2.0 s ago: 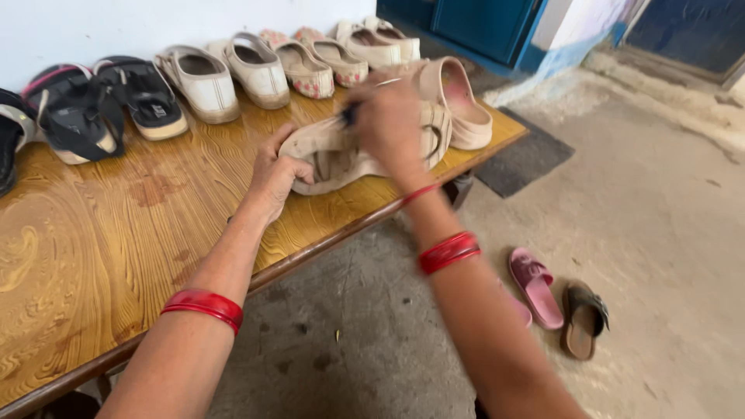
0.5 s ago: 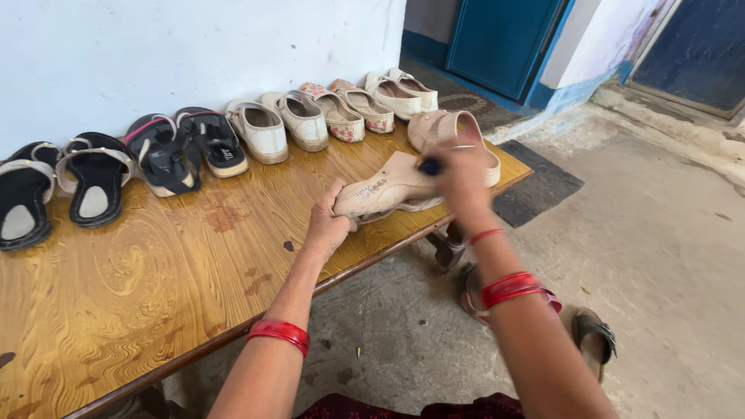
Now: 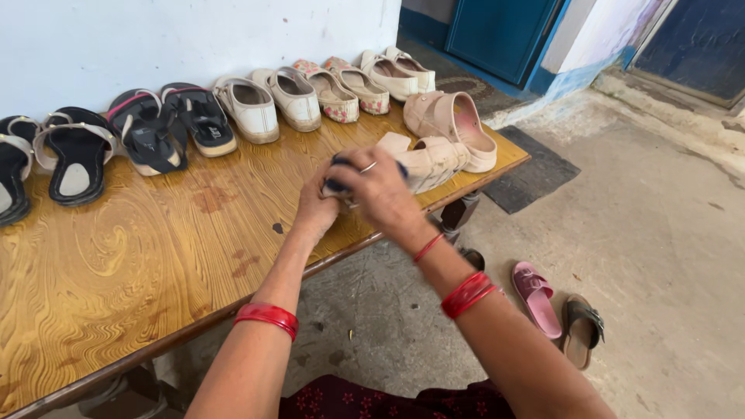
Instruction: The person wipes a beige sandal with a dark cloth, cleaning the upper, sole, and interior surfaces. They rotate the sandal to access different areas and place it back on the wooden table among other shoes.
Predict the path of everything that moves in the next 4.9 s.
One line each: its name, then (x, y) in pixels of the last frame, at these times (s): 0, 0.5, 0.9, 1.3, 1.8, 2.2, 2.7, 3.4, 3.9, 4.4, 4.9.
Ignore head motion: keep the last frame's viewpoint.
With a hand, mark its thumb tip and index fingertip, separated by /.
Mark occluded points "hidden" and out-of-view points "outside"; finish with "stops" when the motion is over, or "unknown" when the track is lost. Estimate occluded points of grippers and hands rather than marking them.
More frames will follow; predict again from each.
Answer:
beige sandal: (390, 170) (389, 172) (389, 169) (400, 167) (388, 170) (389, 172) (400, 166) (386, 170) (413, 161) (421, 142) (378, 154)
dark blue cloth: (343, 172) (408, 151) (435, 142) (351, 174) (428, 146) (429, 145) (352, 170) (425, 138) (505, 135) (471, 81) (406, 100)
left hand: (345, 201)/(345, 167) (350, 207)/(350, 176) (347, 209)/(347, 178) (347, 199)/(345, 168) (346, 208)/(345, 172) (349, 209)/(347, 178) (350, 200)/(350, 174) (345, 209)/(344, 169) (367, 207)/(355, 174) (426, 185)/(390, 122) (388, 177)/(370, 122)
right hand: (358, 187)/(347, 168) (416, 156)/(406, 146) (433, 144)/(430, 139) (358, 180)/(345, 169) (437, 151)/(428, 141) (433, 150)/(426, 138) (367, 182)/(359, 162) (431, 149)/(424, 135) (513, 130)/(509, 116) (468, 84)/(479, 67) (402, 90)/(398, 78)

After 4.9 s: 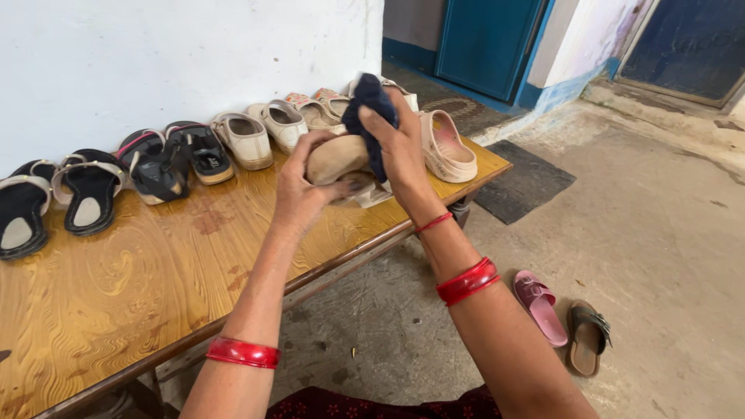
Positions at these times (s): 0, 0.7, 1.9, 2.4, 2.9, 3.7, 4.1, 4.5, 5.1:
beige sandal: (349, 165) (363, 173) (346, 187) (344, 195) (365, 182) (372, 186) (349, 190) (353, 190) (368, 184)
dark blue cloth: (369, 116) (294, 177) (402, 151) (347, 170) (296, 192) (319, 185) (406, 152) (310, 171) (306, 185)
left hand: (361, 186)/(340, 138) (328, 219)/(305, 178) (313, 226)/(300, 192) (312, 224)/(301, 188) (304, 220)/(303, 192) (309, 219)/(306, 193) (310, 227)/(300, 194) (309, 222)/(301, 192) (311, 214)/(304, 191)
right hand: (363, 108)/(360, 98) (312, 184)/(301, 164) (411, 151)/(404, 140) (346, 175)/(348, 161) (312, 191)/(301, 176) (310, 205)/(304, 184) (401, 153)/(409, 145) (323, 189)/(319, 173) (309, 207)/(304, 190)

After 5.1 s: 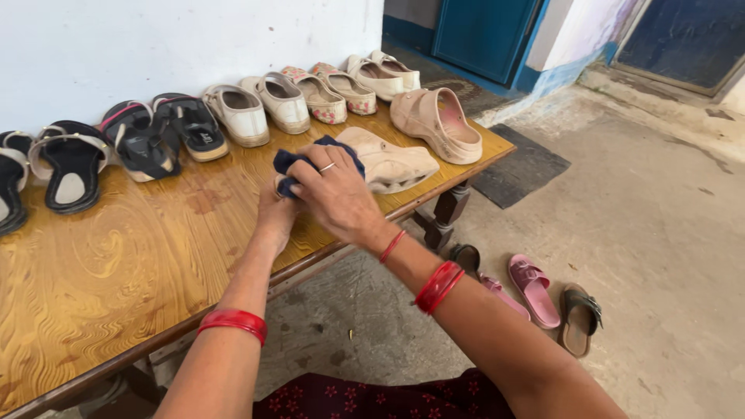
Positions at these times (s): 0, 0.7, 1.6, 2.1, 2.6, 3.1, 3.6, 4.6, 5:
beige sandal: (370, 164) (367, 164) (350, 169) (365, 166) (375, 165) (352, 173) (352, 168) (369, 187) (362, 195)
dark blue cloth: (309, 163) (297, 163) (382, 135) (308, 156) (356, 156) (372, 141) (413, 131) (448, 161) (436, 178)
left hand: (309, 194)/(302, 169) (308, 194)/(303, 170) (310, 205)/(278, 166) (309, 203)/(302, 175) (307, 200)/(287, 172) (313, 208)/(282, 168) (311, 207)/(291, 171) (292, 210)/(282, 170) (284, 161)/(288, 169)
right hand: (311, 186)/(307, 167) (314, 183)/(312, 167) (385, 136)/(387, 124) (322, 171)/(324, 152) (315, 177)/(308, 154) (369, 160)/(376, 138) (400, 137)/(414, 121) (440, 149)/(452, 149) (448, 161)/(449, 157)

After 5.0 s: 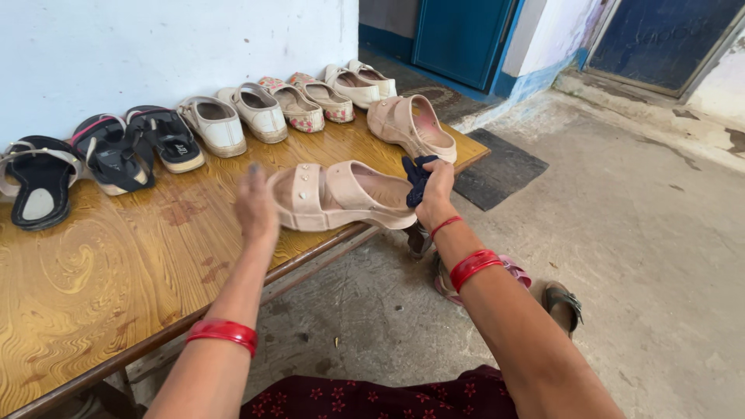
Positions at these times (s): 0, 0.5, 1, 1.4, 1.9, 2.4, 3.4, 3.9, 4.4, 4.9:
beige sandal: (343, 198) (334, 197) (336, 206) (342, 200) (339, 204) (340, 203) (454, 236) (483, 263) (477, 272) (477, 277)
dark blue cloth: (417, 178) (367, 177) (317, 198) (374, 195) (355, 194) (348, 190) (446, 217) (496, 254) (490, 271) (491, 278)
left hand: (262, 168)/(269, 176) (296, 169)/(289, 170) (307, 176)/(294, 174) (308, 173)/(292, 167) (304, 171)/(299, 166) (307, 169)/(303, 164) (429, 186)/(402, 172) (463, 223)/(436, 220) (467, 241)/(436, 239) (467, 248)/(439, 241)
right hand: (428, 161)/(429, 157) (368, 185)/(365, 163) (339, 202)/(329, 197) (376, 197)/(351, 189) (363, 200)/(336, 198) (351, 200)/(333, 191) (457, 238)/(451, 214) (488, 250)/(483, 245) (482, 271)/(472, 257) (478, 275)/(471, 262)

